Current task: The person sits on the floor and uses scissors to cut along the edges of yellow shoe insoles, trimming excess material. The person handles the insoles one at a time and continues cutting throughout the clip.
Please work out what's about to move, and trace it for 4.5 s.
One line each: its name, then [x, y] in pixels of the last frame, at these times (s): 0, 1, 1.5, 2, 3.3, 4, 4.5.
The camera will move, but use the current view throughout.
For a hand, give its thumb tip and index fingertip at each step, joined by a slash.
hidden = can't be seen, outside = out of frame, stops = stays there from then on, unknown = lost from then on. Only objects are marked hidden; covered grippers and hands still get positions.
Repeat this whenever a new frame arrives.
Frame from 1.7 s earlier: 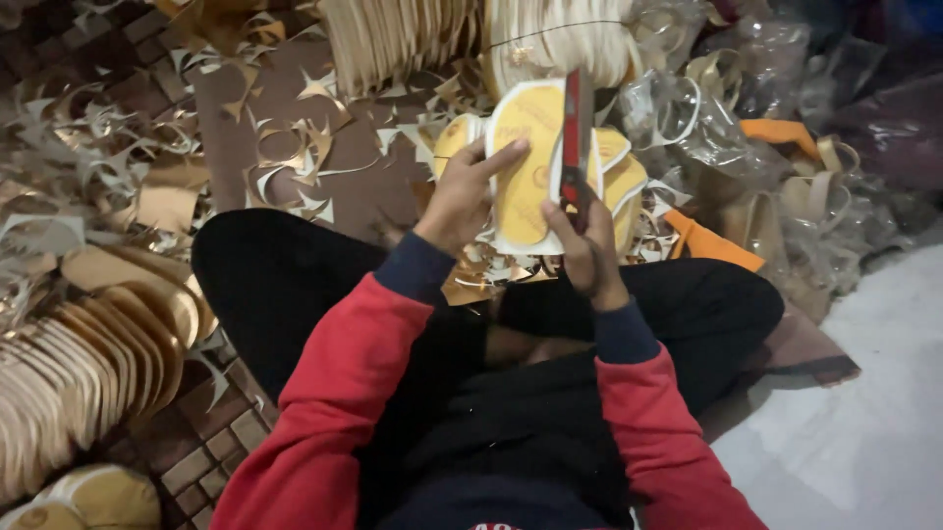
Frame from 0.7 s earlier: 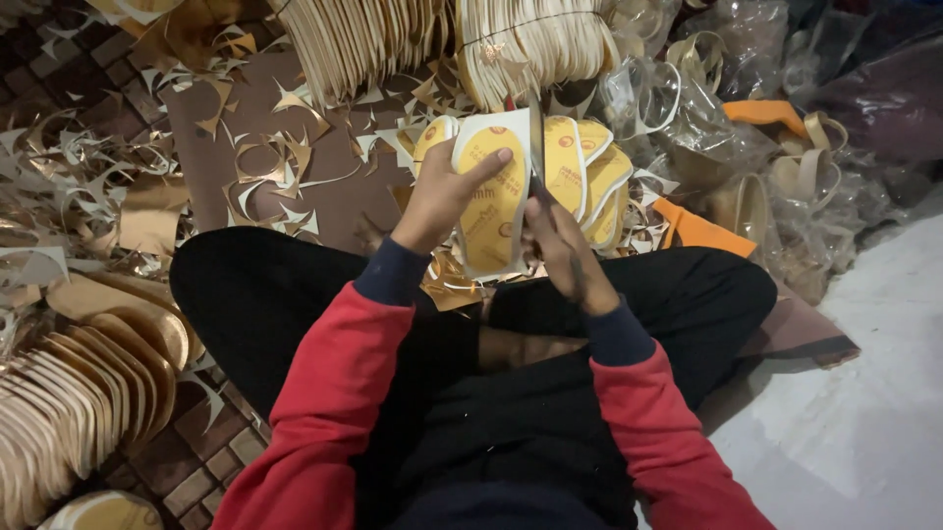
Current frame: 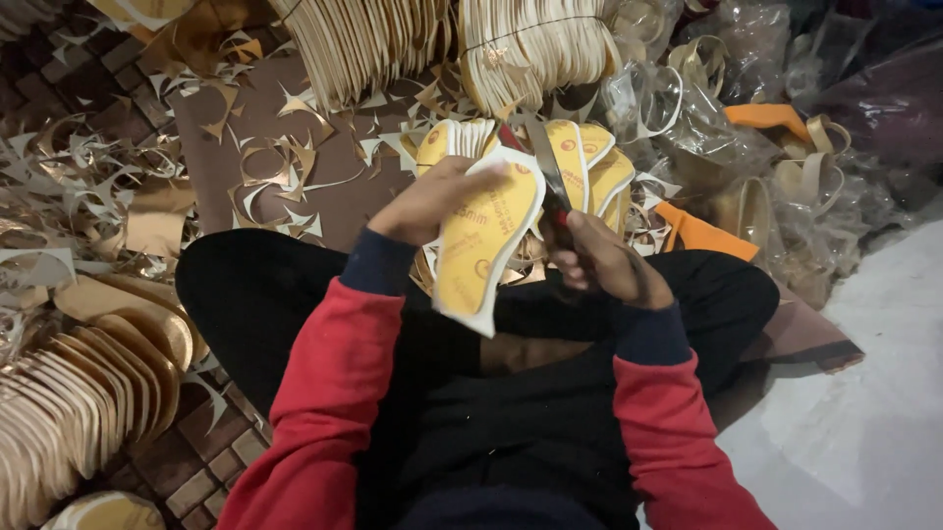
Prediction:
red-handled scissors: [556, 206] [546, 193] [555, 195] [560, 195] [547, 195] [550, 199] [540, 187]
yellow insole with white edge: [483, 238] [474, 150] [478, 152] [495, 191] [493, 209] [451, 159] [452, 158]
left hand: [508, 177]/[507, 195] [509, 145]/[497, 134] [517, 156]/[505, 141] [497, 136]/[491, 139] [501, 165]/[489, 169] [497, 142]/[495, 133] [506, 145]/[480, 126]
right hand: [568, 214]/[543, 242] [534, 199]/[514, 228] [556, 205]/[541, 235] [533, 221]/[537, 223] [544, 201]/[529, 218] [537, 213]/[537, 232] [533, 185]/[504, 210]

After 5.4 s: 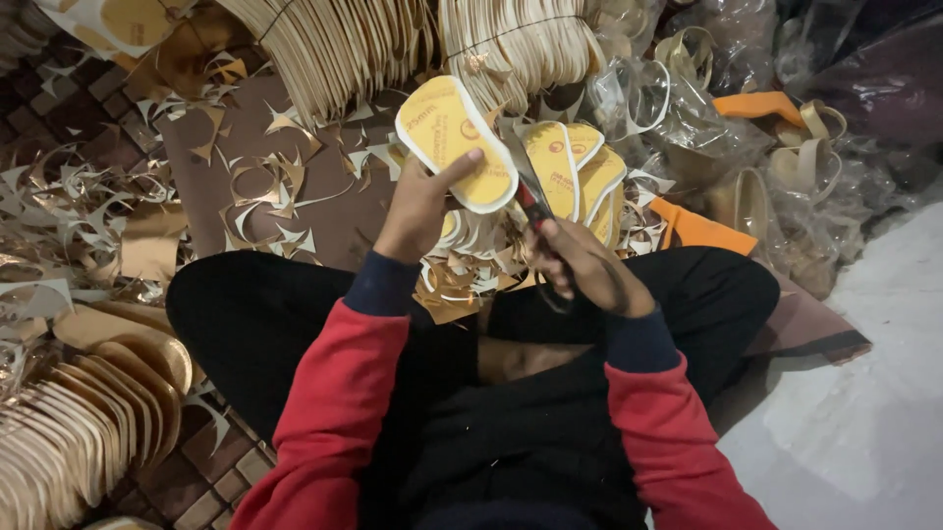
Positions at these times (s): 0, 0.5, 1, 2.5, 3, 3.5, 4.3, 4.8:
red-handled scissors: [533, 206] [540, 208] [566, 188] [527, 204] [581, 174] [532, 198] [529, 197] [545, 190]
yellow insole with white edge: [455, 144] [469, 157] [505, 193] hidden hidden hidden hidden hidden
yellow insole with white edge: [554, 172] [554, 172] [554, 172] [466, 229] [511, 201] [472, 204] [466, 214] [424, 154]
left hand: [484, 146]/[473, 135] [502, 170]/[497, 163] [525, 192]/[510, 205] [462, 161]/[461, 143] [476, 170]/[470, 196] [485, 152]/[480, 166] [492, 160]/[482, 172] [423, 179]/[454, 142]
right hand: [546, 218]/[528, 250] [541, 217]/[537, 256] [532, 203]/[539, 206] [522, 224]/[502, 223] [548, 201]/[550, 215] [522, 215]/[518, 231] [536, 210]/[519, 244] [552, 206]/[544, 228]

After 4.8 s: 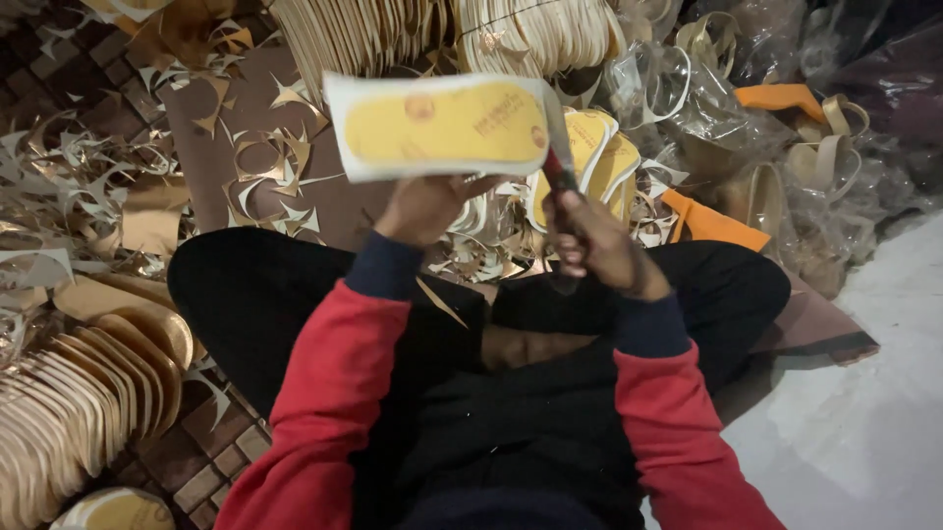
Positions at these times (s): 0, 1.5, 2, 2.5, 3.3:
red-handled scissors: [558, 174] [546, 178] [545, 183] [549, 187] [532, 189]
yellow insole with white edge: [439, 128] [461, 128] [466, 132] [478, 139] [476, 180]
left hand: [434, 157]/[467, 120] [501, 138]/[487, 129] [498, 141]/[489, 129] [513, 161]/[504, 143] [475, 126]/[477, 126]
right hand: [565, 190]/[555, 213] [550, 188]/[521, 217] [552, 203]/[545, 238] [551, 194]/[545, 245] [512, 225]/[513, 219]

